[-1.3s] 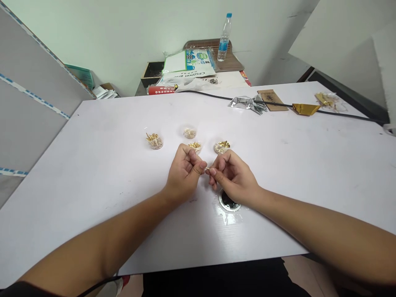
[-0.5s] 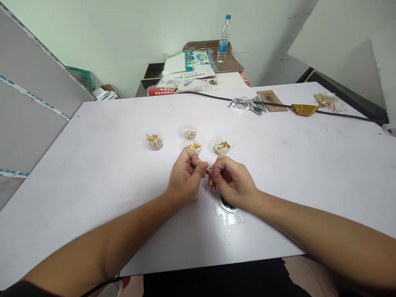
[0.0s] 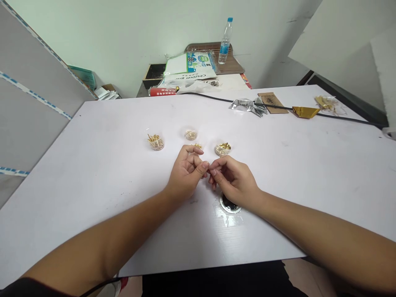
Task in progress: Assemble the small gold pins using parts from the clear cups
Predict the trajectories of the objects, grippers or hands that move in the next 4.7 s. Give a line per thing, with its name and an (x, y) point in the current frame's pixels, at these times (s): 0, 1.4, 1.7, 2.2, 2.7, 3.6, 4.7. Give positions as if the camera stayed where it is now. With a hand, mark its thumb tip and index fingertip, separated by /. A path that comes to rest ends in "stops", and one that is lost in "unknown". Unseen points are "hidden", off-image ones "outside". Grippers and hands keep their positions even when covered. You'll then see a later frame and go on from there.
left hand: (211, 162)/(200, 155) (212, 170)/(211, 175) (214, 170)/(208, 177) (212, 171)/(207, 177) (212, 173)/(209, 182) (216, 174)/(212, 181) (210, 176)/(211, 181)
right hand: (213, 172)/(211, 172) (216, 168)/(214, 172) (216, 169)/(213, 173) (217, 168)/(211, 170) (216, 168)/(211, 166) (216, 167)/(221, 167) (215, 169)/(220, 171)

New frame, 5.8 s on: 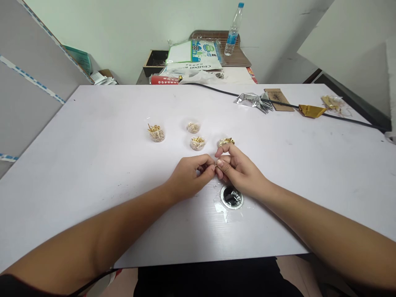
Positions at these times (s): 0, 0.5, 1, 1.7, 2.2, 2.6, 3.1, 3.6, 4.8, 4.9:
right hand: (217, 159)/(218, 160) (219, 159)/(217, 162) (217, 160)/(218, 163) (216, 157)/(214, 162) (222, 161)/(218, 166) (224, 166)/(223, 173) stops

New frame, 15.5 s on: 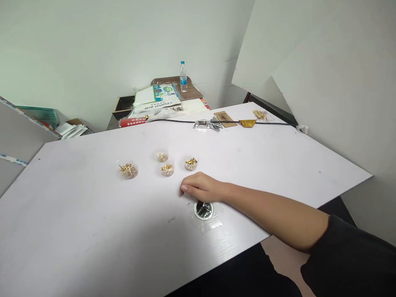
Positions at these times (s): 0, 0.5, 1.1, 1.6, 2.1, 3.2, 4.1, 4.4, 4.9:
tiny gold pin part: hidden hidden hidden hidden hidden (191, 146) (183, 180) (183, 185) (186, 183)
right hand: (182, 188)/(181, 197) (182, 188)/(180, 197) (183, 190)/(181, 198) (196, 155)/(194, 158) (194, 162)/(190, 161) (186, 139)/(189, 145) (182, 177)/(183, 179) (181, 179)/(186, 187) (184, 176)/(191, 189)

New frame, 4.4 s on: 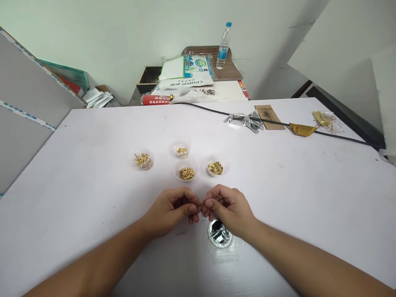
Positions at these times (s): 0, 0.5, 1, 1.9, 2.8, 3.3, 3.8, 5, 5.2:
small gold pin: (199, 206) (203, 206) (202, 205) (203, 204) (203, 205) (204, 213) stops
left hand: (199, 206)/(197, 209) (200, 207)/(201, 207) (202, 209)/(203, 209) (201, 202)/(199, 214) (203, 206)/(200, 212) (200, 217)/(197, 222) stops
right hand: (204, 198)/(207, 204) (208, 193)/(212, 209) (204, 198)/(208, 207) (205, 198)/(209, 216) (205, 197)/(210, 208) (204, 201)/(212, 221) (205, 200)/(211, 221) (204, 201)/(216, 220) (204, 203)/(216, 219)

